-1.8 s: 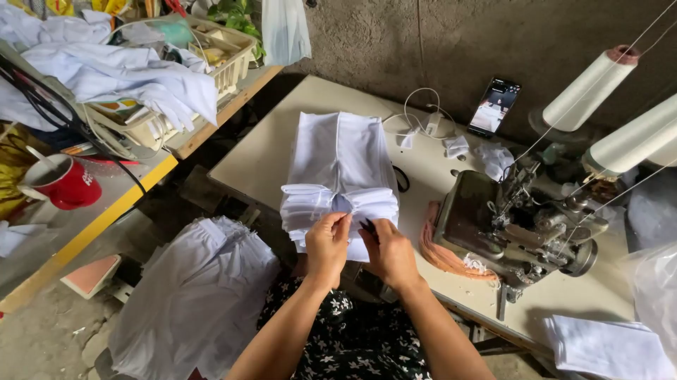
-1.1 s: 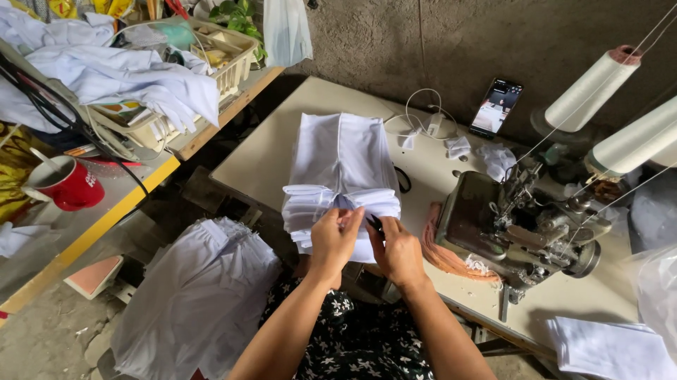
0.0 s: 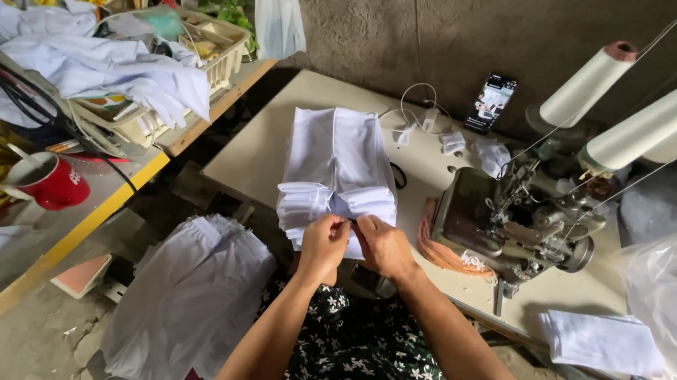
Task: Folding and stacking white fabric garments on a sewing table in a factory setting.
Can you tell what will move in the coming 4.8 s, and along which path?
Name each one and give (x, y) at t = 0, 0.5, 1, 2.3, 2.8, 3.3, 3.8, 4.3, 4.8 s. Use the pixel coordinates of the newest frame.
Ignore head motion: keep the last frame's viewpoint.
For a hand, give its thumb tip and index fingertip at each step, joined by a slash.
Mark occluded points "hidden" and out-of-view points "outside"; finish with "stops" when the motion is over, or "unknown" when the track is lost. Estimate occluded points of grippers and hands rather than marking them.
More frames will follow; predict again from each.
black thread snips: (354, 225) (390, 246) (372, 243) (359, 237) (381, 232) (344, 216) (327, 222) (325, 219) (351, 211)
left hand: (349, 225)/(346, 225) (354, 235)/(346, 238) (351, 238)/(353, 243) (354, 238)/(351, 238) (337, 211)/(308, 201) (318, 225)/(317, 220) (318, 223)/(315, 221) (321, 231)/(318, 225) (314, 225)/(302, 220)
right hand: (358, 228)/(364, 233) (379, 246)/(384, 244) (363, 247)/(370, 239) (359, 242)/(364, 243) (365, 231)/(374, 217) (338, 222)/(340, 207) (326, 229)/(329, 220) (327, 225)/(331, 220) (338, 212)/(347, 211)

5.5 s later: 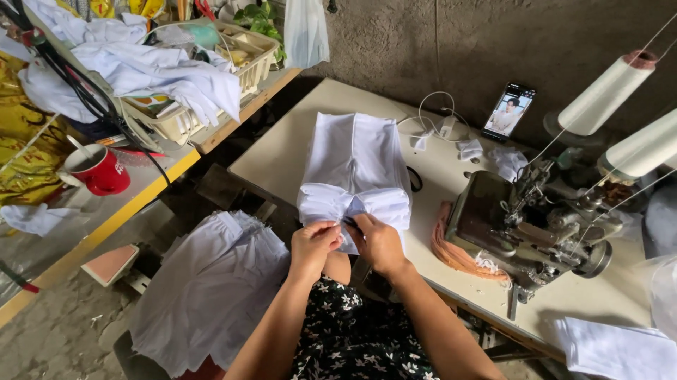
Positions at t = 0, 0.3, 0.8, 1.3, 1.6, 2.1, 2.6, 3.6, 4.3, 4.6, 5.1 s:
black thread snips: (351, 223) (345, 223) (341, 219) (376, 220) (368, 229) (347, 228) (338, 227) (365, 214) (364, 222) (347, 213) (322, 214)
bunch of white thread scraps: hidden hidden hidden hidden hidden (330, 242) (332, 243) (317, 238) (327, 230) (321, 231) (312, 233)
left hand: (341, 229)/(337, 223) (341, 228)/(337, 223) (340, 228)/(336, 222) (339, 226)/(332, 223) (346, 223)/(344, 226) (334, 226)/(328, 223) (331, 227)/(327, 225) (312, 234)/(312, 231) (324, 211)/(329, 224) (318, 214)/(314, 227) (312, 216)/(315, 228)
right hand: (345, 227)/(352, 224) (344, 228)/(351, 230) (338, 223)/(346, 224) (364, 216)/(371, 216) (353, 227)/(361, 225) (338, 231)/(345, 226) (338, 235)/(338, 227) (353, 213)/(358, 211) (352, 226)/(359, 216) (338, 217)/(345, 205) (319, 218)/(325, 213)

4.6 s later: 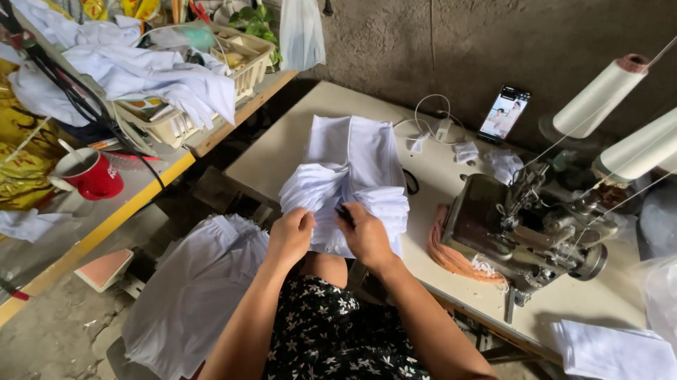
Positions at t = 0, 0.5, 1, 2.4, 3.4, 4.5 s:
black thread snips: (345, 215) (320, 216) (318, 215) (381, 253) (381, 203) (380, 210)
left hand: (315, 216)/(312, 230) (310, 218)/(313, 231) (306, 219)/(309, 233) (349, 226)/(343, 238) (348, 228)/(352, 241) (317, 224)/(315, 238)
right hand: (335, 219)/(343, 208) (317, 221)/(323, 216) (315, 220)/(322, 218) (368, 252)/(372, 255) (374, 220)/(380, 187) (378, 223)/(376, 197)

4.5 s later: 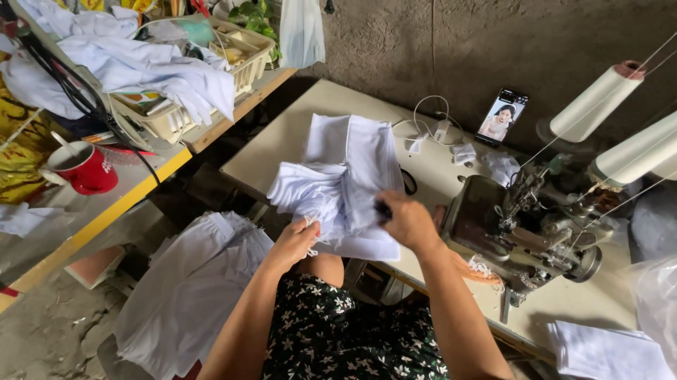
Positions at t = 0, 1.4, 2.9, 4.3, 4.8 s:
black thread snips: (382, 210) (335, 235) (336, 222) (337, 236) (334, 234)
bunch of white thread scraps: (311, 224) (319, 257) (329, 257) stops
left hand: (318, 223)/(315, 238) (330, 234)/(326, 249) (338, 264)/(330, 264) (333, 252)/(333, 262) (332, 259)/(327, 263)
right hand: (380, 224)/(378, 198) (332, 240)/(336, 232) (331, 227)/(338, 225) (336, 243)/(338, 236) (336, 242)/(336, 234)

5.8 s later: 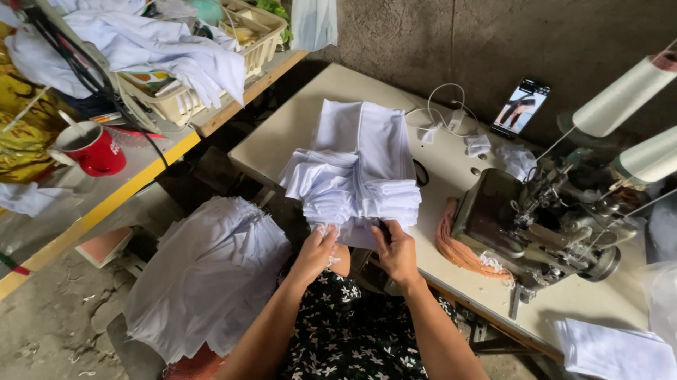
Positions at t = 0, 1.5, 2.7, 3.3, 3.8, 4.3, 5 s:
black thread snips: (383, 229) (355, 225) (343, 227) (342, 223) (341, 225) (339, 224) (359, 224)
left hand: (340, 235)/(339, 243) (351, 237)/(347, 246) (345, 236)/(340, 252) (339, 242)/(340, 252) (340, 242)/(341, 254) (340, 247)/(336, 257) (333, 247)/(327, 260)
right hand: (373, 229)/(379, 229) (352, 231)/(358, 227) (346, 233)/(349, 228) (342, 229)/(348, 224) (340, 231)/(346, 227) (340, 230)/(347, 227) (355, 229)/(361, 227)

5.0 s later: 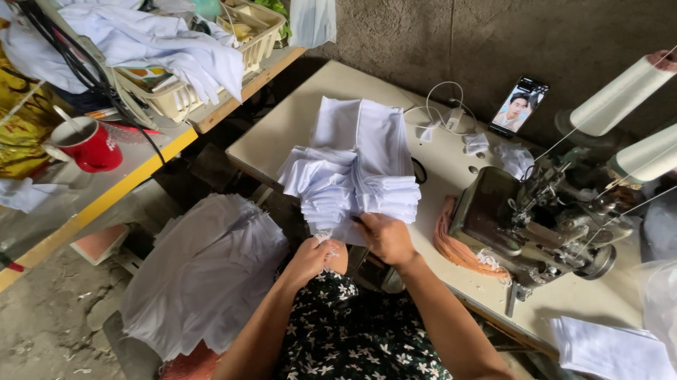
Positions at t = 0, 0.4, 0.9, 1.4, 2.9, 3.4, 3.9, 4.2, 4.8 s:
black thread snips: (359, 222) (379, 229) (359, 230) (351, 226) (382, 227) (367, 224) (384, 223) (379, 220) (388, 224)
bunch of white thread scraps: (325, 241) (334, 240) (346, 240) (340, 241) (358, 235) (359, 235) (355, 221) stops
left hand: (332, 245)/(326, 258) (356, 228)/(342, 234) (355, 256)/(350, 257) (347, 238)/(346, 248) (360, 220)/(365, 230) (361, 221)/(363, 232) (368, 216)/(371, 231) (365, 216)/(372, 225) (373, 215)/(374, 229)
right hand: (354, 227)/(360, 225) (369, 236)/(377, 226) (359, 237)/(366, 232) (350, 232)/(359, 228) (376, 233)/(384, 225) (368, 231)/(369, 226) (379, 228)/(387, 223) (378, 225)/(384, 220) (382, 227)/(391, 223)

